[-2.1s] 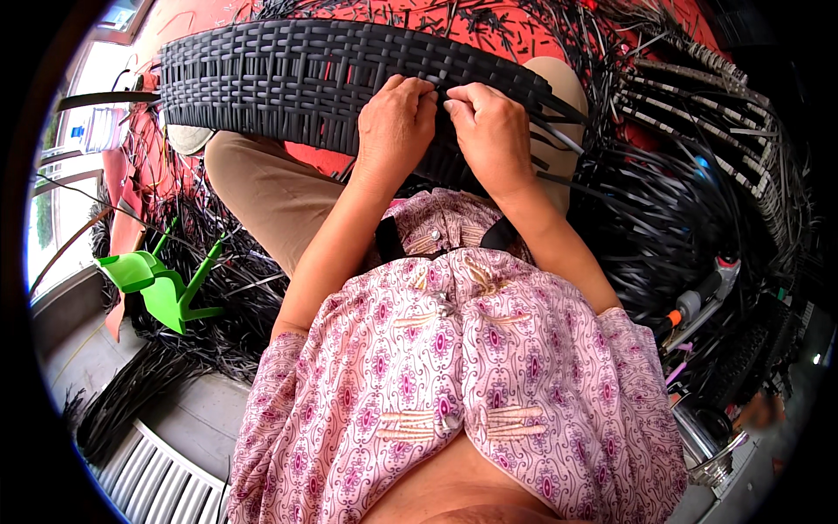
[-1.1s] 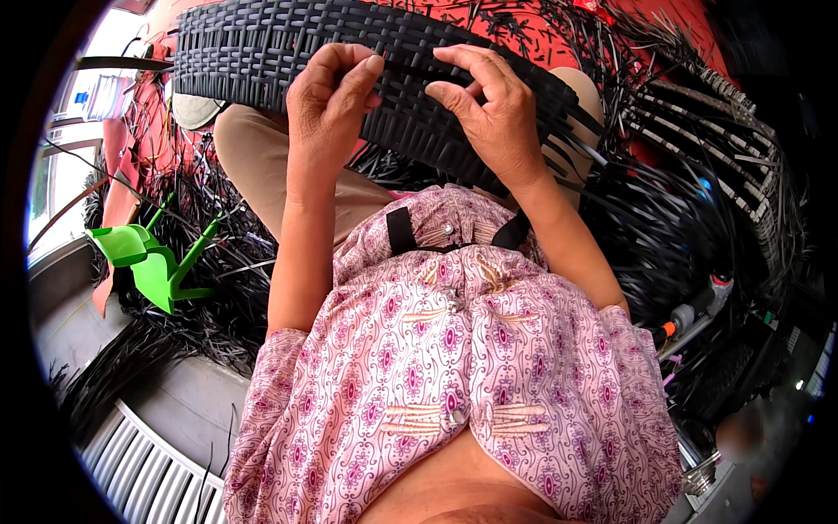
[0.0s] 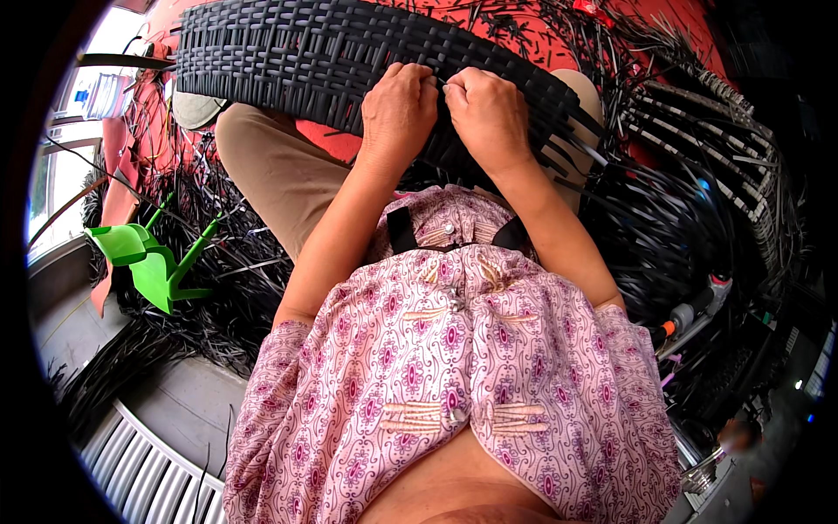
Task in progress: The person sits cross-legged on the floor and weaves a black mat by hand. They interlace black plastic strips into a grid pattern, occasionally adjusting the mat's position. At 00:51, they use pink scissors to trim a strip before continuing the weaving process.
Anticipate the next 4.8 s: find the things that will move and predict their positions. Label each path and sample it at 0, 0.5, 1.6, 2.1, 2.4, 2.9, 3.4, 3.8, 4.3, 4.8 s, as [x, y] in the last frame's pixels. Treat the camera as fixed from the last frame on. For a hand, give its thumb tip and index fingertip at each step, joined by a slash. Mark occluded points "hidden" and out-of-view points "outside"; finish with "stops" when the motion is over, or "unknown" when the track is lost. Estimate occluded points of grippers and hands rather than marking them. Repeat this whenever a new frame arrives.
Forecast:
black woven mat: [382, 71] [374, 70] [372, 68] [364, 76] [356, 81] [361, 76] [365, 73] [359, 74] [359, 76] [346, 78]
black plastic weaving strip: [441, 83] [435, 79] [433, 78] [414, 75] [374, 59] [412, 71] [404, 72] [402, 71] [401, 73] [370, 65]
left hand: [429, 79]/[427, 74] [427, 78]/[422, 79] [419, 77]/[422, 70] [368, 66]/[369, 64] [353, 64]/[355, 61] [400, 73]/[388, 66] [391, 70]/[388, 65] [393, 73]/[387, 63] [393, 78]/[387, 72] [338, 56]/[334, 60]
right hand: [450, 84]/[459, 89] [441, 77]/[452, 83] [440, 84]/[450, 84] [452, 84]/[465, 60] [395, 67]/[395, 46] [424, 68]/[431, 70] [415, 71]/[423, 74] [407, 71]/[414, 72] [409, 70]/[418, 75] [400, 77]/[402, 51]

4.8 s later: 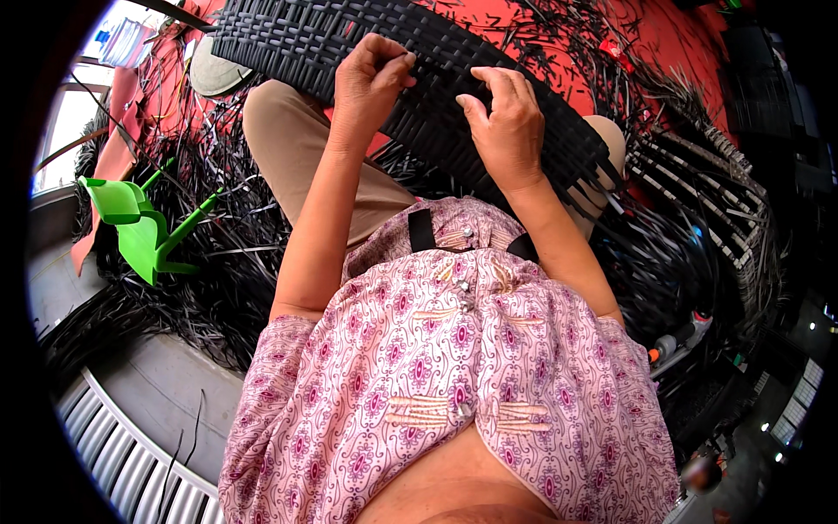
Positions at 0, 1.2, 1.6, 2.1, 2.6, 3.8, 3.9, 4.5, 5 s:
black woven mat: [416, 79] [410, 78] [411, 76] [405, 73] [400, 72] [396, 68] stops
black plastic weaving strip: [443, 73] [439, 68] [431, 68] [427, 71] [434, 75] [400, 46] stops
left hand: [411, 55]/[406, 58] [426, 68]/[421, 62] [419, 65]/[421, 58] [418, 68]/[418, 62] [411, 60]/[409, 58] [387, 48]/[384, 42] stops
right hand: [468, 92]/[479, 68] [453, 72]/[459, 80] [442, 70]/[451, 79] [433, 69]/[442, 73] [429, 81]/[439, 64] [411, 50]/[414, 46] [409, 50]/[413, 46] [409, 53]/[411, 38] [408, 50]/[408, 48]

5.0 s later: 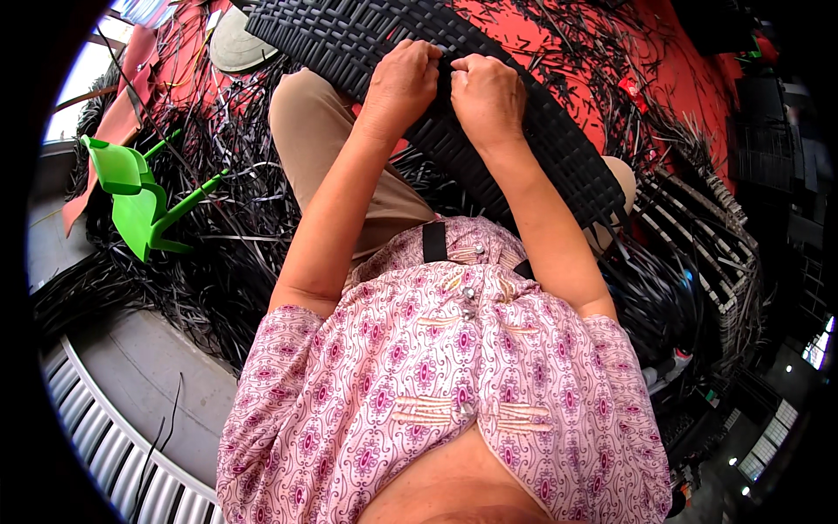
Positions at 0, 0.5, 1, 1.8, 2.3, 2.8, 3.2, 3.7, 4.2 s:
black woven mat: [441, 85] [437, 84] [437, 82] [440, 83] [437, 84] [448, 84] [506, 71] [538, 128] [687, 211]
black plastic weaving strip: [446, 63] [447, 67] [443, 63] [446, 63] [429, 55] [372, 39] [429, 43] [476, 99] [628, 286]
left hand: [433, 62]/[435, 55] [435, 68]/[436, 56] [433, 66]/[434, 56] [430, 66]/[427, 56] [364, 24]/[362, 24] outside [341, 15]/[333, 19] [374, 88]/[371, 81] [627, 292]/[640, 291]
right hand: [459, 70]/[459, 67] [457, 72]/[460, 68] [455, 69]/[458, 69] [452, 67]/[457, 60] [511, 80]/[542, 64] [554, 99]/[570, 105] [649, 104]/[651, 113] [663, 137]/[668, 133] [617, 288]/[621, 268]

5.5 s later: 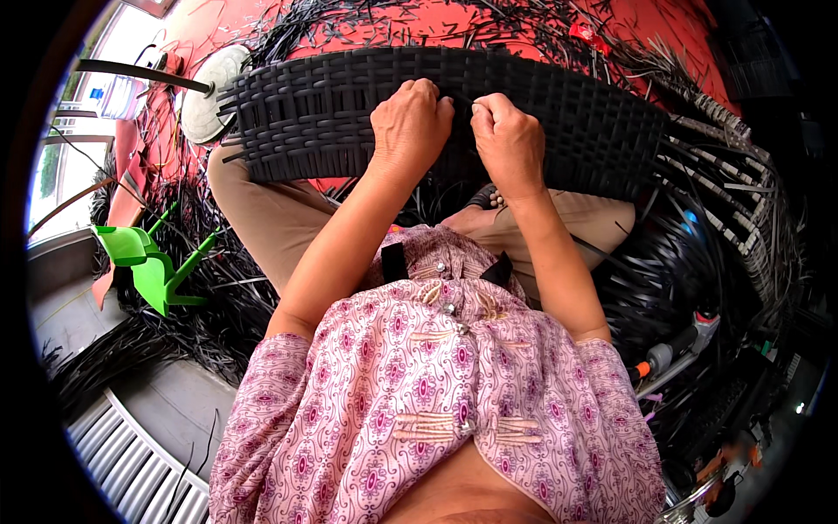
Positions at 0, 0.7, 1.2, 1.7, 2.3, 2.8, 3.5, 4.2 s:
black plastic weaving strip: [463, 110] [466, 107] [454, 98] [450, 100] [460, 104] [459, 91] [343, 179] [422, 111]
left hand: [447, 100]/[431, 98] [446, 98]/[434, 99] [440, 100]/[433, 97] [437, 101]/[430, 90] [403, 95]/[403, 99] [324, 107]/[328, 112] [300, 170]/[301, 157] [398, 99]/[387, 100]
right hand: [480, 103]/[481, 113] [483, 102]/[481, 109] [467, 108]/[470, 107] [465, 97]/[463, 93] [457, 122]/[466, 89] [501, 89]/[500, 58] [372, 195]/[369, 173] [439, 118]/[438, 111]

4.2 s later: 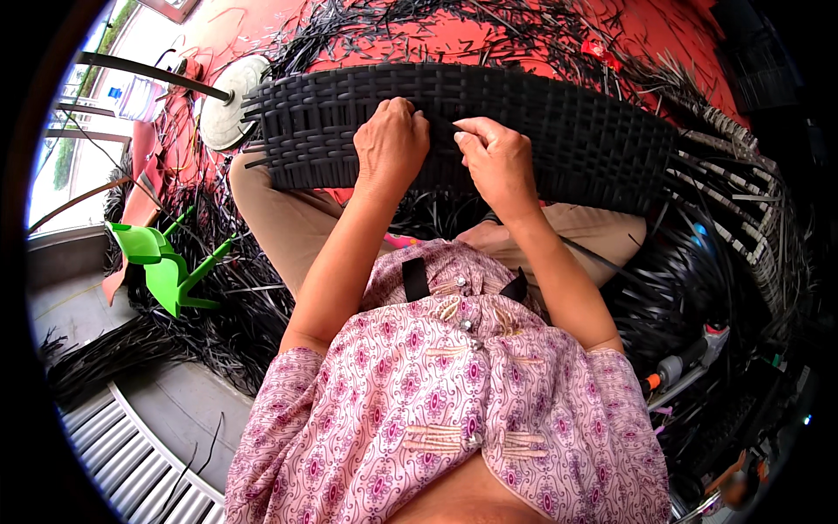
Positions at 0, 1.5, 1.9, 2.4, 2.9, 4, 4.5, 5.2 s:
black woven mat: [458, 128] [457, 129] [458, 131] [447, 132] [430, 130] [436, 127] [436, 127] [426, 130]
black plastic weaving strip: [443, 126] [426, 114] [426, 115] [420, 124] [326, 118] [394, 113] [385, 114] [384, 119]
left hand: [419, 113]/[408, 114] [417, 121]/[413, 112] [416, 122]/[410, 117] [387, 123]/[385, 123] [252, 126]/[253, 128] [379, 113]/[372, 112] [375, 117]/[370, 109] [339, 115]/[342, 120]
right hand: [459, 133]/[457, 126] [449, 115]/[437, 106] [444, 115]/[431, 108] [421, 150]/[432, 110] [389, 121]/[386, 83] [406, 117]/[412, 121] [398, 113]/[396, 109] [393, 127]/[386, 104]

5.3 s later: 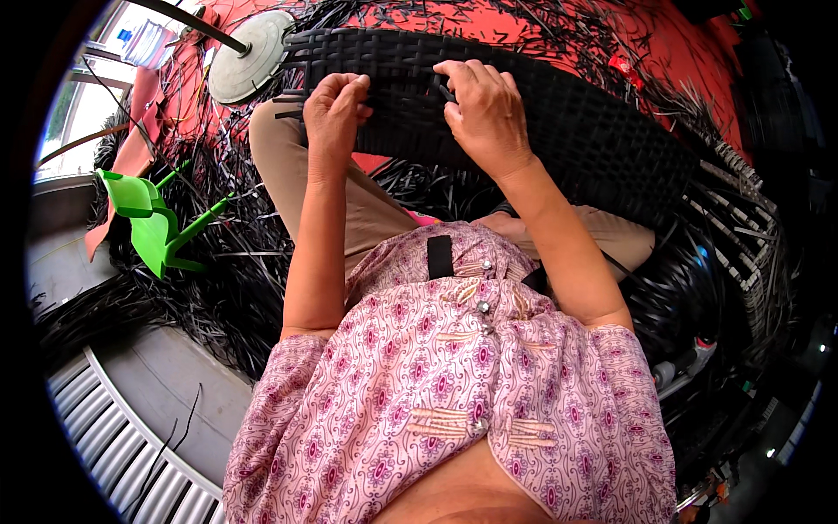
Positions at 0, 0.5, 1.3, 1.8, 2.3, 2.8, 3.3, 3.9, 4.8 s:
black woven mat: [490, 113] [478, 112] [484, 113] [481, 112] [481, 110] [478, 110] [469, 103] stops
black plastic weaving strip: [432, 86] [386, 60] [404, 80] [401, 81] [400, 81] [394, 82] [292, 80] [375, 77] [365, 79]
left hand: [362, 76]/[365, 84] [359, 64]/[365, 73] [393, 79]/[391, 78] [392, 83]/[389, 78] [393, 88]/[392, 75] [384, 80]/[380, 81] [263, 75]/[269, 81] [364, 81]/[349, 79] [354, 79]/[351, 72]
right hand: [454, 99]/[446, 73] [412, 67]/[409, 67] [414, 80]/[420, 83] [408, 76]/[418, 79] [406, 78]/[412, 79] [398, 85]/[406, 75] [320, 84]/[322, 69] [384, 75]/[388, 72] [378, 88]/[375, 80]

